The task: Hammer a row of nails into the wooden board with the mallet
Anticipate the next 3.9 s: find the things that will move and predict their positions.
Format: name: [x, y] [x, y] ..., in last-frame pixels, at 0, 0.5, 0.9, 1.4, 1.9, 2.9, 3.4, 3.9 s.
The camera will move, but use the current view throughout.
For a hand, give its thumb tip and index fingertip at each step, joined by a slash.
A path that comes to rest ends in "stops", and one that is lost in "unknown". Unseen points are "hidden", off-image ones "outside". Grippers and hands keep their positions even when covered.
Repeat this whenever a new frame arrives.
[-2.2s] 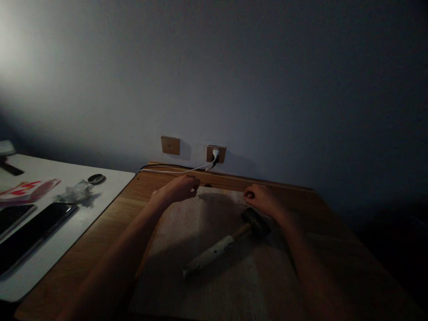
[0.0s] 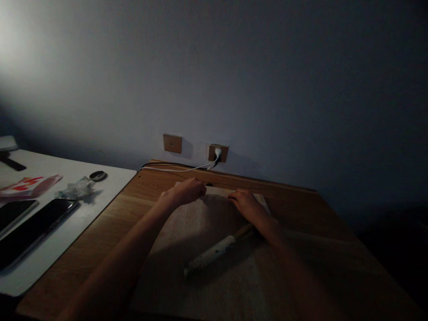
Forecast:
left hand: [197, 193]/[203, 198] [200, 195]/[202, 198] [203, 193]/[206, 198] [204, 197]/[207, 198] [204, 197]/[210, 203] [205, 181]/[204, 182] [205, 177]/[202, 182] [218, 182]/[217, 189]
right hand: [230, 199]/[226, 204] [232, 197]/[223, 198] [227, 198]/[219, 199] [217, 199]/[216, 198] [209, 198]/[211, 196] [208, 201]/[210, 199] [208, 198]/[209, 197] [207, 183]/[201, 184]

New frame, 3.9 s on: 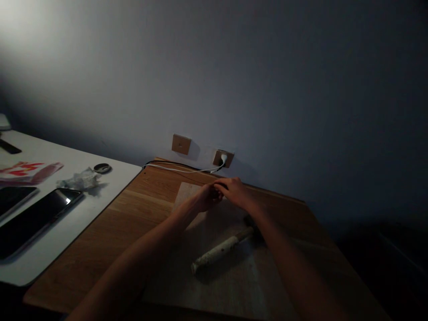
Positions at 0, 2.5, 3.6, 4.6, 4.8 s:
pale wooden board: [220, 247] [306, 272] [180, 226] [212, 262] [219, 270]
left hand: [223, 186]/[222, 192] outside/[291, 310] [106, 248]/[122, 234] [138, 297]/[150, 281] [144, 310]/[159, 289]
right hand: [214, 185]/[209, 186] [376, 317]/[365, 303] [215, 291]/[219, 264] [281, 307]/[265, 290] [292, 307]/[284, 282]

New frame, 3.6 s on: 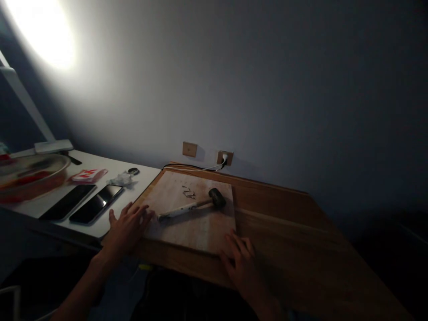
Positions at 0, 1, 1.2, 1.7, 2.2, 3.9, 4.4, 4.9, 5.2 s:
mallet with black head and pale handle: [195, 206] [195, 206] [195, 206] [236, 244] [262, 255] [279, 256] [281, 256] [277, 250] [274, 242]
pale wooden board: [193, 210] [219, 239] [225, 245] [225, 245] [218, 245] stops
left hand: [143, 220]/[152, 214] [166, 248]/[173, 243] [171, 257]/[179, 248] [179, 246]/[186, 238] [209, 210]/[212, 212] [245, 211]/[255, 209] [249, 213]/[258, 212] stops
right hand: [220, 252]/[223, 236] [274, 268]/[262, 258] [279, 262]/[277, 250] [230, 234]/[227, 241] [269, 270]/[260, 263] [281, 269]/[279, 260] [281, 268]/[281, 264] [276, 250]/[268, 252] [269, 241]/[270, 240]

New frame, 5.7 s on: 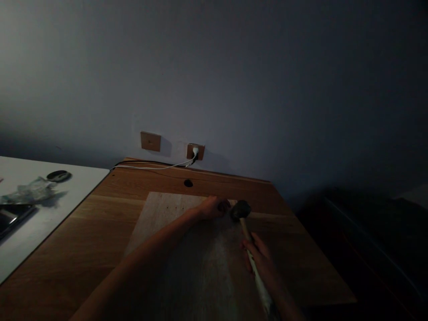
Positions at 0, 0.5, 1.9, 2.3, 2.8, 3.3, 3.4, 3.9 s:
mallet with black head and pale handle: [249, 244] [248, 240] [246, 244] [248, 245] [247, 246] [241, 240] [236, 237] [233, 237]
small metal nail: hidden hidden [204, 221] [211, 216] [217, 206] stops
left hand: [220, 214]/[229, 210] [221, 215]/[229, 208] [204, 220]/[209, 212] [203, 219]/[209, 217] [212, 209]/[217, 210] [211, 212]/[220, 205] [210, 211]/[220, 204] [210, 211]/[220, 202]
right hand: [241, 238]/[241, 240] [241, 232]/[241, 233] [242, 240]/[243, 237] [242, 240]/[241, 238] [243, 240]/[243, 236] [235, 234]/[232, 233] [230, 231]/[228, 232] [227, 231]/[225, 226]

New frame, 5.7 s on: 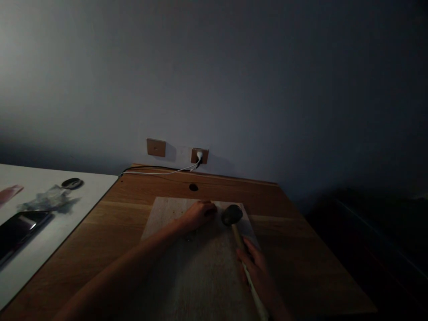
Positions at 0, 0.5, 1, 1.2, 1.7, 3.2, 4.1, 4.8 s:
mallet with black head and pale handle: [241, 247] [233, 240] [233, 239] [237, 241] [237, 243] [224, 237] [225, 237] [229, 239]
left hand: [210, 215]/[216, 214] [209, 215]/[217, 206] [202, 215]/[208, 212] [194, 228]/[196, 222] [195, 211]/[201, 214] [199, 215]/[209, 203] [200, 215]/[209, 204] [190, 229]/[193, 227]
right hand: [236, 245]/[233, 239] [225, 234]/[224, 233] [226, 236]/[225, 234] [230, 237]/[229, 237] [231, 241]/[229, 239] [216, 234]/[216, 234] [216, 234]/[215, 235] [221, 234]/[223, 238]

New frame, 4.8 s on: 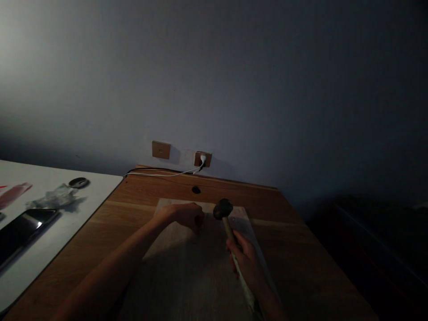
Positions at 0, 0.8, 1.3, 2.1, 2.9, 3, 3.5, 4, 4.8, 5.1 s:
mallet with black head and pale handle: [232, 242] [231, 243] [228, 243] [218, 239] stops
small metal nail: [197, 229] [199, 209] [199, 209] [199, 210] hidden hidden hidden hidden hidden hidden
small metal nail: hidden hidden hidden hidden hidden hidden [195, 222] [190, 205] [193, 208] [193, 209]
left hand: [193, 232]/[196, 229] [192, 212]/[197, 215] [193, 213]/[198, 216] [195, 214]/[202, 209] [192, 231]/[191, 225] [193, 229]/[192, 225] [194, 227]/[193, 222] [184, 211]/[189, 211] stops
right hand: [224, 236]/[226, 241] [223, 239]/[223, 241] [221, 239]/[222, 245] [210, 234]/[210, 236] [213, 234]/[213, 235] [214, 235]/[213, 233] [215, 235]/[214, 233] [215, 235]/[216, 237] [213, 235]/[213, 237] [213, 235]/[212, 234]

